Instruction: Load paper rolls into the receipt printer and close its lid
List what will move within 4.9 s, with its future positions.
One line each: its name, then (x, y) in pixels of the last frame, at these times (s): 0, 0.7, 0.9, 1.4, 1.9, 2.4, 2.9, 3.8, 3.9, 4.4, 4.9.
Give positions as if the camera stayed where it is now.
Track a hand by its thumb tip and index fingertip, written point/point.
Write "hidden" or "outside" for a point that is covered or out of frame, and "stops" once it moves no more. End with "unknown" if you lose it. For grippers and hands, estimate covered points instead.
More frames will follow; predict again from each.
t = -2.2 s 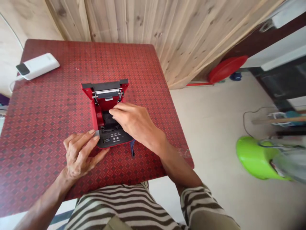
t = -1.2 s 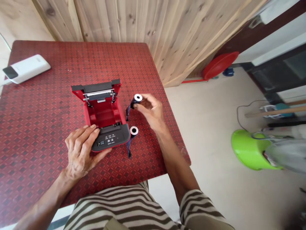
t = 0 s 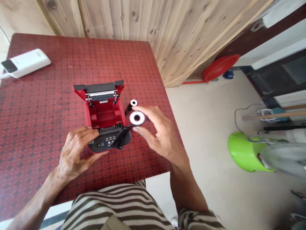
red and black receipt printer: (104, 119) (103, 126) (104, 126) (102, 126) (104, 127) (105, 128) (105, 129) (106, 129) (106, 129) (105, 129) (102, 125)
black paper roll with white end: (137, 119) (101, 125) (101, 125) (103, 126) hidden hidden hidden hidden hidden (105, 125) (100, 126)
left hand: (104, 148)/(99, 135) (101, 155)/(94, 142) (101, 155)/(94, 142) (84, 133)/(61, 98) (108, 167)/(95, 133) (108, 153)/(102, 135) (99, 156)/(90, 153) (97, 154)/(89, 148) (96, 154)/(88, 148) (99, 153)/(88, 146) (100, 153)/(92, 148)
right hand: (133, 127)/(130, 112) (103, 121)/(101, 123) (103, 122)/(101, 124) (109, 139)/(103, 142) (114, 145)/(109, 145) (116, 145)/(109, 140) (137, 118)/(134, 117) (137, 118)/(134, 116) (137, 118)/(134, 116) (138, 118)/(135, 117) (97, 120)/(98, 124)

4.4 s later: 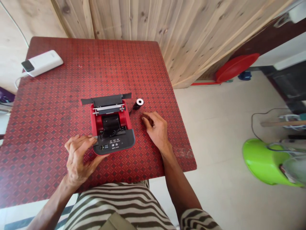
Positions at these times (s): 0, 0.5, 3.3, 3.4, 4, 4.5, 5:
red and black receipt printer: (111, 126) (108, 122) (110, 119) (110, 119) (111, 122) stops
black paper roll with white end: (139, 103) (139, 103) (110, 121) (110, 120) hidden hidden hidden
black paper roll with white end: (111, 122) (106, 123) hidden hidden hidden (139, 134) (139, 134)
left hand: (104, 149)/(94, 140) (105, 149)/(98, 143) (95, 128)/(73, 100) (97, 115)/(69, 73) (112, 150)/(111, 132) (112, 151)/(107, 133) (101, 149)/(97, 148)
right hand: (144, 117)/(141, 115) (103, 117)/(105, 121) (111, 133)/(110, 135) (114, 130)/(112, 134) (120, 138)/(113, 135) (140, 119)/(135, 115) (139, 117)/(136, 115)

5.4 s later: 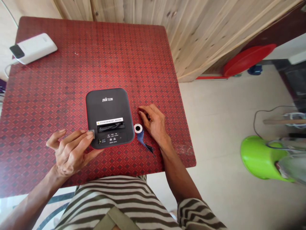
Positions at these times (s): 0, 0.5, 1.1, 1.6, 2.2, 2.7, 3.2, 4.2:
red and black receipt printer: (110, 118) (108, 115) (108, 114) (107, 113) (106, 112) (107, 113) (111, 113) (109, 116)
black paper roll with white end: hidden (109, 114) (103, 113) (136, 102) stops
black paper roll with white end: (138, 130) (138, 130) (138, 130) (138, 130) (138, 129) (106, 117) (105, 113) hidden
left hand: (99, 143)/(94, 141) (102, 142)/(93, 138) (102, 142)/(92, 139) (102, 142)/(93, 138) (103, 143)/(93, 138) (103, 143)/(93, 140) (102, 143)/(94, 140) (111, 161)/(97, 119)
right hand: (139, 111)/(136, 110) (141, 110)/(136, 109) (106, 111)/(102, 114) (131, 105)/(137, 101) (139, 132)/(134, 124) (113, 117)/(105, 119) (107, 109)/(105, 113) (117, 135)/(112, 131)

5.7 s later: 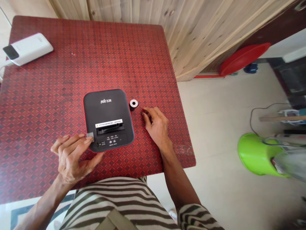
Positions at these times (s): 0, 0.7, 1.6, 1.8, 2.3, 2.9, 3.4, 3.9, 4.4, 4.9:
red and black receipt printer: (109, 119) (106, 115) (106, 115) (104, 115) (104, 114) (106, 115) (107, 116) (107, 115) (102, 117) (107, 119)
black paper roll with white end: (133, 104) (133, 104) (133, 104) (133, 104) (133, 104) (121, 128) (103, 117) (104, 114) (106, 117) hidden
black paper roll with white end: hidden (108, 116) (153, 127) (140, 130) (137, 130) stops
left hand: (101, 147)/(91, 142) (102, 146)/(92, 141) (103, 146)/(92, 141) (104, 144)/(96, 141) (103, 145)/(94, 143) (103, 146)/(92, 140) (103, 147)/(89, 140) (103, 146)/(89, 140) (93, 130)/(67, 102) (109, 157)/(98, 127)
right hand: (144, 113)/(141, 111) (133, 116)/(126, 113) (145, 133)/(148, 123) (138, 134)/(137, 127) (141, 111)/(140, 99) (125, 136)/(117, 124) (107, 116)/(106, 121) (110, 111)/(103, 116) (110, 135)/(103, 135) (115, 138)/(108, 137)

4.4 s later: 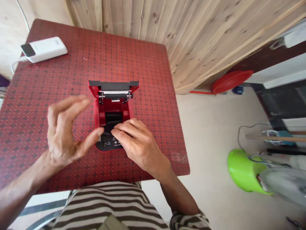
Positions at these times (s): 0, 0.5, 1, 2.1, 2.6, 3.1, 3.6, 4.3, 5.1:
black paper roll with white end: (114, 118) hidden hidden hidden (114, 118) (109, 117) (147, 104) (139, 110) (139, 110)
black paper roll with white end: (140, 134) (140, 134) (140, 134) (140, 134) (140, 134) (140, 134) (140, 134) (140, 132) (109, 117)
left hand: (103, 129)/(89, 100) (113, 157)/(110, 126) (114, 147)/(115, 127) (103, 145)/(101, 143) (104, 145)/(101, 140) (104, 145)/(100, 142) (104, 145)/(101, 140) stops
right hand: (118, 135)/(110, 135) (122, 138)/(115, 137) (120, 140)/(113, 138) (143, 115)/(140, 113) (142, 114)/(138, 112) (112, 113)/(107, 116) (141, 109)/(145, 103) (140, 137)/(138, 130) (112, 113)/(109, 117)

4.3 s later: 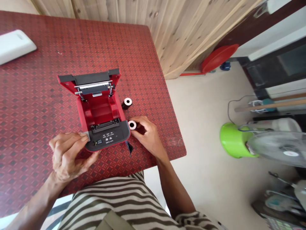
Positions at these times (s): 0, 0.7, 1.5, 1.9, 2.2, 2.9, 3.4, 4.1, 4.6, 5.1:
red and black receipt printer: (99, 113) (101, 114) (95, 114) (101, 117) (102, 118) (103, 119) (103, 120) (99, 113) stops
black paper roll with white end: (132, 126) (95, 116) (96, 116) hidden hidden hidden hidden (95, 117) (110, 117) (133, 130)
left hand: (96, 145)/(89, 140) (96, 147)/(89, 141) (87, 128)/(55, 89) (109, 155)/(89, 115) (106, 145)/(103, 126) (96, 147)/(91, 144) (94, 145)/(85, 137) (95, 146)/(84, 144) (97, 146)/(87, 140) (95, 145)/(88, 141)
right hand: (133, 131)/(130, 124) (98, 111)/(97, 116) (108, 127)/(103, 131) (118, 132)/(111, 135) (117, 133)/(111, 134) (133, 118)/(130, 117) (133, 118)/(130, 118) (94, 112)/(94, 113) (114, 121)/(108, 114) (131, 137)/(130, 125)

